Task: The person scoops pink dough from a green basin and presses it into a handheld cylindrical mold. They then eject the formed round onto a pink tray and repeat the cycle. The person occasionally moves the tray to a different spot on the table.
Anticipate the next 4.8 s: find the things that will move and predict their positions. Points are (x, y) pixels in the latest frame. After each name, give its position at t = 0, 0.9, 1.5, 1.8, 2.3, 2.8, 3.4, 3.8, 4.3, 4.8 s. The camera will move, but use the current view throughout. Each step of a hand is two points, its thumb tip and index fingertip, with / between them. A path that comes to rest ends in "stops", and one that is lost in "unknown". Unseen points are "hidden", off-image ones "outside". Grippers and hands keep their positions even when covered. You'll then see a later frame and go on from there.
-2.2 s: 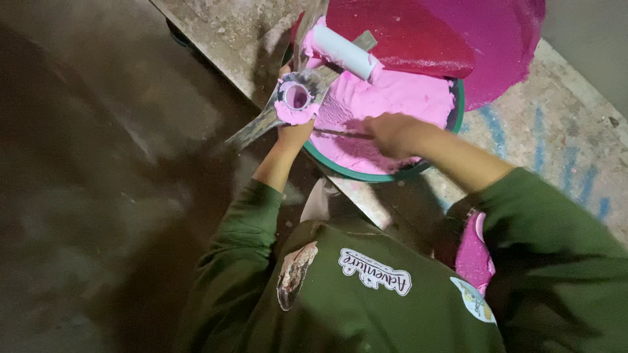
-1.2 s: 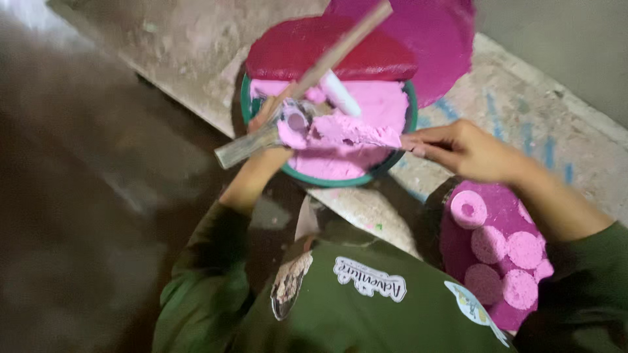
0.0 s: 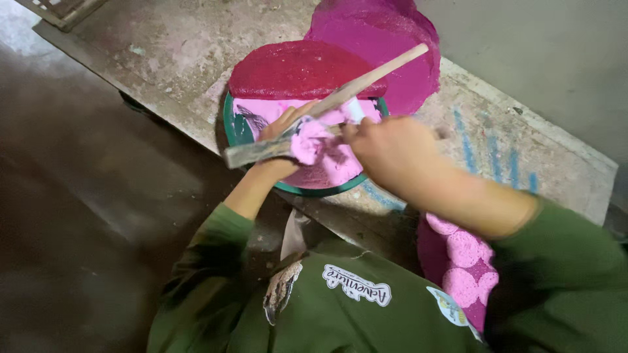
wooden dough press with brass cylinder: (306, 137) (290, 105) (347, 129) (445, 211) (503, 241) (487, 231) (472, 216) (500, 245) (587, 307) (600, 351)
flat wooden spatula: (343, 129) (329, 119) (322, 144) (318, 157) (312, 180) stops
white ring mold: (442, 217) (442, 217) (442, 217) (442, 217) (442, 217) (442, 217) (442, 217) (442, 217) (433, 218) (431, 233)
magenta mesh mat with dough rounds: (459, 260) (459, 260) (459, 260) (459, 260) (459, 260) (459, 260) (459, 260) (459, 260) (459, 260) (494, 252)
left hand: (315, 138)/(311, 103) (302, 111)/(276, 77) (332, 154)/(340, 160) (410, 246)/(428, 205) (482, 257)/(497, 231) (453, 148)/(483, 149) (437, 136)/(444, 147) (432, 182)/(444, 164) (406, 236)/(437, 192) (441, 200)/(450, 167)
right hand: (368, 144)/(362, 129) (340, 135)/(334, 116) (412, 134)/(417, 87) (544, 230)/(557, 175) (535, 290)/(574, 237) (519, 268)/(480, 275) (484, 248)/(471, 265) (539, 305)/(490, 284) outside/(542, 306) outside/(541, 342)

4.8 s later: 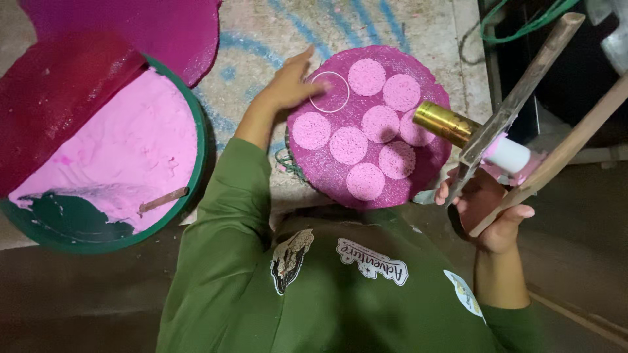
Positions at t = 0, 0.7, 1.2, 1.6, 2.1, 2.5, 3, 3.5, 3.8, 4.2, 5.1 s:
wooden dough press with brass cylinder: (496, 147) (419, 123) (344, 118) (319, 128) (332, 115) (329, 126) (335, 112) (363, 115) (448, 125) (476, 122) (217, 95)
white ring mold: (329, 92) (329, 92) (329, 92) (329, 92) (329, 92) (329, 92) (329, 92) (329, 92) (325, 137) (293, 128) (244, 193)
left hand: (325, 92)/(313, 50) (295, 143)/(270, 118) (258, 79)/(269, 74) (239, 90)/(247, 95) (257, 68)/(265, 76) (257, 81)/(265, 88) (261, 66)/(269, 74) (320, 147)/(293, 109) (333, 160)/(305, 113) (313, 156)/(265, 117) (263, 196)/(258, 187)
right hand: (534, 214)/(456, 168) (474, 169)/(410, 153) (389, 129)/(399, 161) (352, 140)/(372, 155) (359, 129)/(377, 127) (359, 136)/(378, 156) (362, 123)/(380, 136) (403, 158)/(391, 139) (470, 174)/(437, 159) (490, 166)/(457, 148) (226, 134)/(237, 107)

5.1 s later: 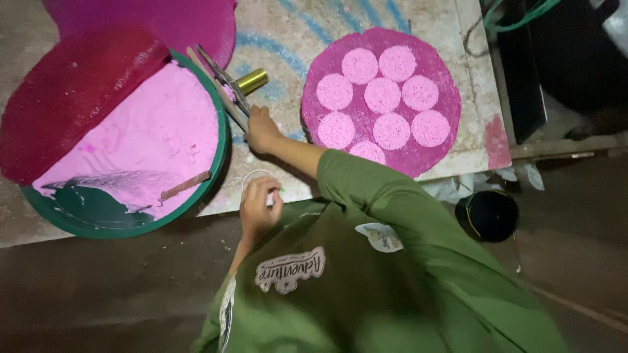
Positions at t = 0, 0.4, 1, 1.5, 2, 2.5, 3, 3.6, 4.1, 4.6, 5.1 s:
magenta mesh mat with dough rounds: (381, 103) (382, 105) (381, 106) (375, 107) (398, 70) outside outside stops
plain magenta mesh mat: (167, 24) (167, 24) (167, 24) (167, 24) (167, 24) (167, 24) (167, 24) (167, 24) (167, 24) outside (299, 11)
round woven bamboo tray: hidden hidden hidden hidden (392, 134) (392, 134) (392, 134) (347, 119) (338, 117) stops
left hand: (276, 191)/(271, 181) (312, 133)/(319, 108) (296, 129)/(299, 116) (296, 107)/(291, 104) (307, 46)/(302, 47) outside (302, 82)/(288, 63) (258, 147)/(250, 131) (142, 182)/(129, 180) (161, 189)/(147, 184) (212, 191)/(210, 183)
right hand: (239, 131)/(250, 105) (421, 115)/(429, 101) (469, 135)/(475, 127) (440, 93)/(448, 93) (461, 20)/(463, 24) outside (434, 104)/(442, 85) (404, 115)/(398, 111) (278, 31)/(276, 34) outside/(229, 6) outside

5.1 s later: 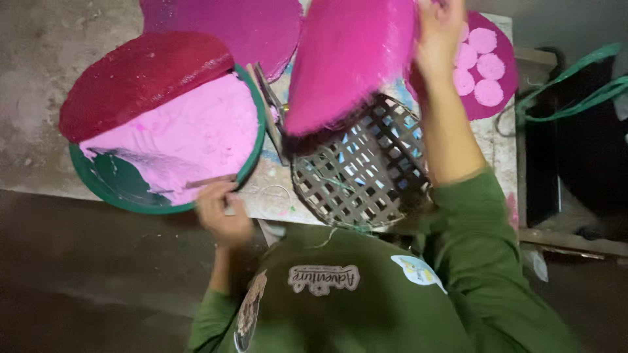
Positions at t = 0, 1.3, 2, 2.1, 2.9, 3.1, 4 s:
wooden dough press with brass cylinder: (272, 113) (272, 113) (272, 113) (272, 113) (283, 58) (293, 54) (254, 281)
white ring mold: (276, 199) (276, 199) (276, 201) (301, 196) (342, 183) stops
plain magenta mesh mat: (351, 59) (365, 154) stops
left hand: (226, 193)/(227, 185) (300, 159)/(281, 143) (267, 196)/(265, 191) (287, 195)/(284, 188) (265, 202)/(265, 188) (245, 178)/(221, 148) (270, 258)/(279, 249)
right hand: (417, 1)/outside (431, 159)/(444, 158) (447, 147)/(454, 139) (424, 132)/(426, 126) (268, 50)/(286, 39) (293, 61)/(295, 7) (308, 269)/(321, 235)

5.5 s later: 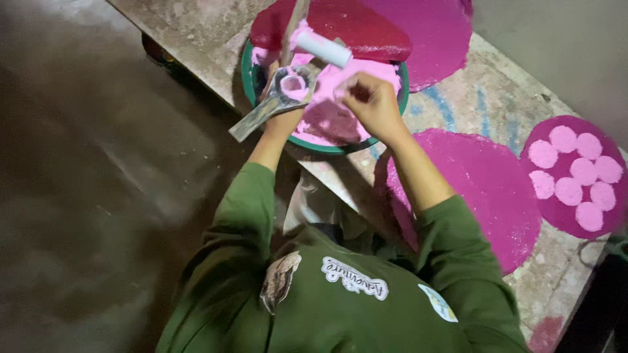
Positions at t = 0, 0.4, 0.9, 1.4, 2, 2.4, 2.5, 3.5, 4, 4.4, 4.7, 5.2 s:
wooden dough press with brass cylinder: (292, 82) (299, 85) (303, 85) (300, 86) (254, 95) (218, 50) (219, 72) (231, 67) (234, 79) (205, 48) (275, 61) (253, 49)
flat wooden spatula: (319, 135) (319, 135) (319, 135) (319, 135) (319, 135) (319, 135) (319, 135) (298, 36) (282, 67) (289, 74) (298, 11) (289, 12)
green basin of pink dough: (326, 90) (326, 90) (326, 90) (326, 90) (320, 85) (290, 56) (296, 60) stops
folded red mesh cover: (343, 29) (343, 29) (343, 29) (343, 29) (336, 20) (327, 20) (332, 18) stops
left hand: (308, 81)/(289, 67) (316, 82)/(295, 65) (321, 87)/(299, 62) (317, 85)/(295, 62) (278, 89)/(270, 74) (244, 58)/(239, 46) (241, 82)/(245, 74) (254, 69)/(248, 60) (260, 72)/(250, 56) (243, 62)/(227, 42) (286, 70)/(280, 31) (276, 59)/(275, 46)
right hand: (337, 96)/(341, 92) (354, 135)/(345, 118) (358, 135)/(359, 118) (376, 144)/(368, 127) (367, 164)/(354, 147) (273, 127)/(285, 119) (312, 116)/(321, 90) (319, 69)/(319, 66) (310, 90)/(304, 84) (318, 104)/(307, 87) (347, 59)/(332, 46) (342, 63)/(341, 50)

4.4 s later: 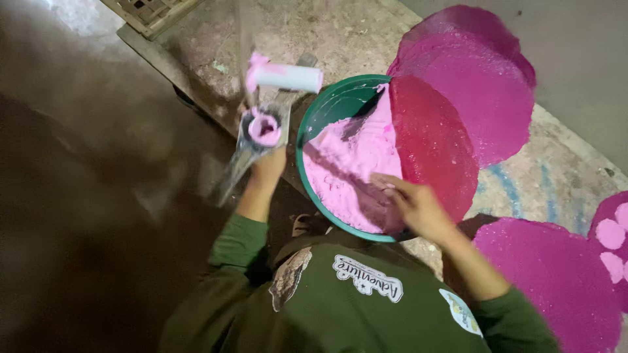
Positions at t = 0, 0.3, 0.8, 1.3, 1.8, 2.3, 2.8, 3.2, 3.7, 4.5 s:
wooden dough press with brass cylinder: (262, 124) (344, 149) (314, 128) (345, 116) (356, 145) (323, 143) (305, 115) (321, 91) (290, 57) outside
flat wooden spatula: (378, 186) (421, 160) (399, 149) (396, 147) (400, 154) (381, 153) (380, 121) (365, 139) (347, 171) (464, 248)
left hand: (298, 135)/(282, 114) (354, 157)/(347, 117) (338, 138)/(334, 122) (351, 127)/(342, 85) (347, 148)/(347, 102) (328, 159)/(333, 131) (324, 131)/(324, 109) (343, 112)/(315, 52) (312, 90)/(310, 86) outside
right hand: (387, 193)/(375, 175) (436, 167)/(421, 154) (426, 166)/(423, 150) (396, 164)/(397, 138) (406, 168)/(394, 159) (422, 174)/(411, 160) (399, 164)/(400, 138) (370, 164)/(369, 145) (350, 183)/(351, 151) outside

